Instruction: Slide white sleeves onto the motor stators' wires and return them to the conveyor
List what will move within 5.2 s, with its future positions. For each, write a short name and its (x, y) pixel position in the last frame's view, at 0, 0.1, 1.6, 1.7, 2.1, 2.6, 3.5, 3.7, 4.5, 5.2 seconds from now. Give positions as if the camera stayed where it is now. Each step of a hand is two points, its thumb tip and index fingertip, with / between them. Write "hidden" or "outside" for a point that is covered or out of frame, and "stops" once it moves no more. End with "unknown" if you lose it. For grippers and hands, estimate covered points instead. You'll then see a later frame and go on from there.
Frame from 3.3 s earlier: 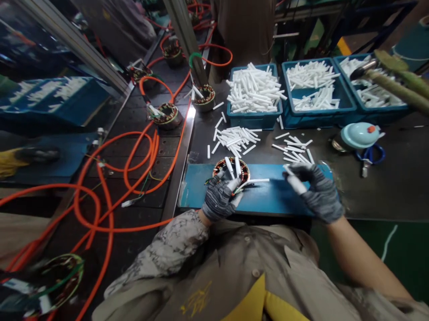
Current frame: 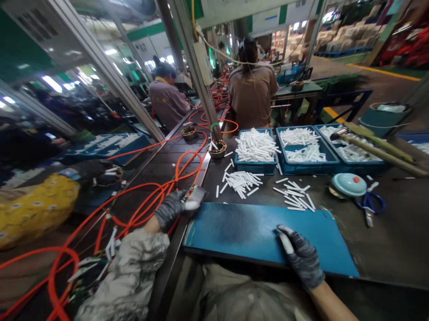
copper-wound motor stator with orange cable: (194, 197) (203, 204) (231, 229) (230, 226) (231, 224) (230, 227) (236, 227) stops
left hand: (201, 200)/(197, 196) (212, 215)/(207, 206) (242, 229)/(246, 219) unknown
right hand: (281, 235)/(277, 227) (275, 236)/(270, 227) (247, 224)/(240, 219) (244, 226)/(238, 221) (241, 228)/(236, 224) (236, 232)/(235, 233) (248, 225)/(244, 220) (248, 226)/(245, 223) (243, 226)/(238, 218) (248, 243)/(241, 232)

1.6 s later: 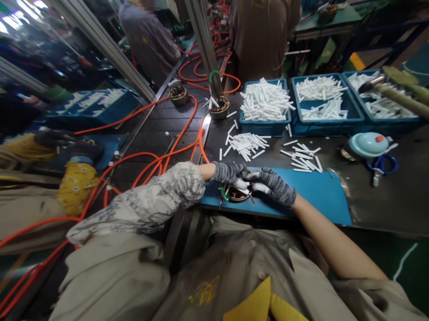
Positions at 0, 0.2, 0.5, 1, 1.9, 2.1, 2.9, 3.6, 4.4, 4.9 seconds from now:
copper-wound motor stator with orange cable: (237, 187) (236, 185) (236, 184) (236, 187) (241, 186) (242, 187) (239, 188) (240, 188) (241, 190) (247, 191)
right hand: (251, 184)/(244, 180) (248, 186)/(242, 182) (244, 187)/(239, 185) (240, 191)/(239, 192) (252, 185)/(248, 181) (252, 186)/(248, 183) (247, 186)/(241, 179) (252, 200)/(245, 191) (247, 191)/(240, 187) (260, 192)/(261, 189)

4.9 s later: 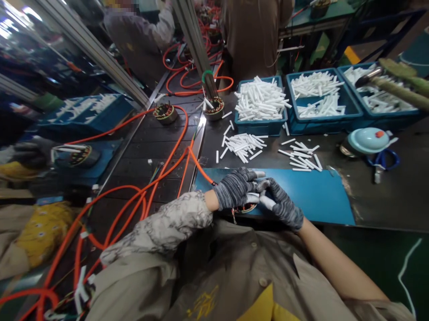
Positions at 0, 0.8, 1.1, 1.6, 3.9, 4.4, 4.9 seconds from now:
copper-wound motor stator with orange cable: (245, 194) (236, 184) (235, 183) (236, 183) (239, 184) (190, 171) (135, 157)
white sleeve: hidden hidden hidden (299, 157) (260, 194) (204, 172) (146, 148)
left hand: (258, 200)/(263, 187) (229, 197)/(237, 184) (233, 202)/(239, 186) (240, 201)/(239, 187) (244, 199)/(245, 189) unknown
right hand: (259, 195)/(260, 192) (256, 197)/(254, 201) (253, 195)/(254, 209) (295, 165)/(295, 162) (283, 182)/(274, 186) (280, 189)/(274, 191) (277, 191)/(272, 190)

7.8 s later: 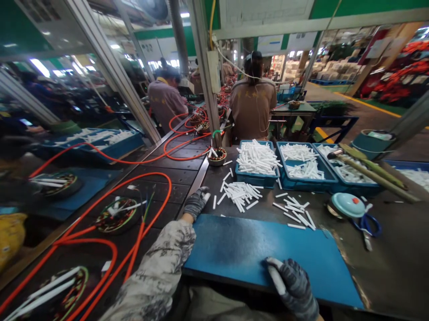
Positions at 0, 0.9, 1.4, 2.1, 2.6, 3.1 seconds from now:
left hand: (207, 195)/(207, 190) (207, 195)/(208, 191) (207, 195)/(208, 191) (207, 194)/(208, 190) (207, 195)/(208, 190) (202, 182)/(199, 175)
right hand: (276, 271)/(266, 264) (269, 264)/(263, 256) (269, 264)/(263, 256) (269, 264)/(263, 255) (268, 264)/(263, 255) (281, 267)/(272, 256)

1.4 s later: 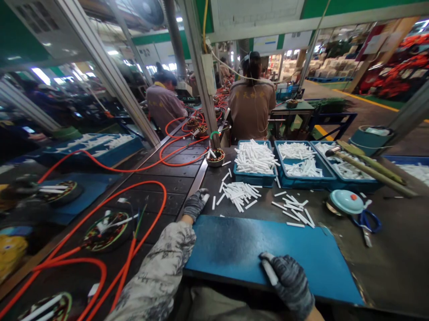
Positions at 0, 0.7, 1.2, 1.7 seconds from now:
left hand: (207, 196)/(207, 191) (207, 195)/(207, 191) (206, 195)/(207, 191) (202, 183)/(198, 176)
right hand: (269, 263)/(262, 255) (268, 263)/(263, 254) (268, 263)/(263, 254) (280, 266)/(271, 255)

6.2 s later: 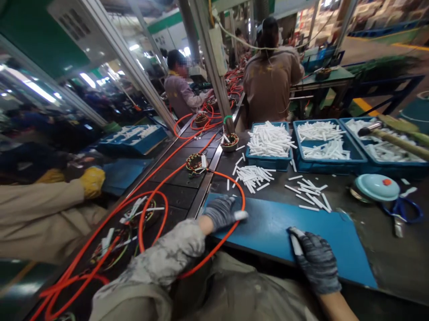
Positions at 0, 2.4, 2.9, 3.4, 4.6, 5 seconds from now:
copper-wound motor stator with orange cable: (196, 163) (190, 183) (243, 215) (245, 218) stops
left hand: (242, 213)/(234, 200) (198, 195)/(193, 179) (238, 239)/(240, 221) (232, 193)/(239, 191) unknown
right hand: (295, 238)/(292, 228) (296, 238)/(293, 229) (296, 236)/(294, 229) (284, 231)/(278, 223) (283, 244)/(277, 235) (284, 245)/(278, 238)

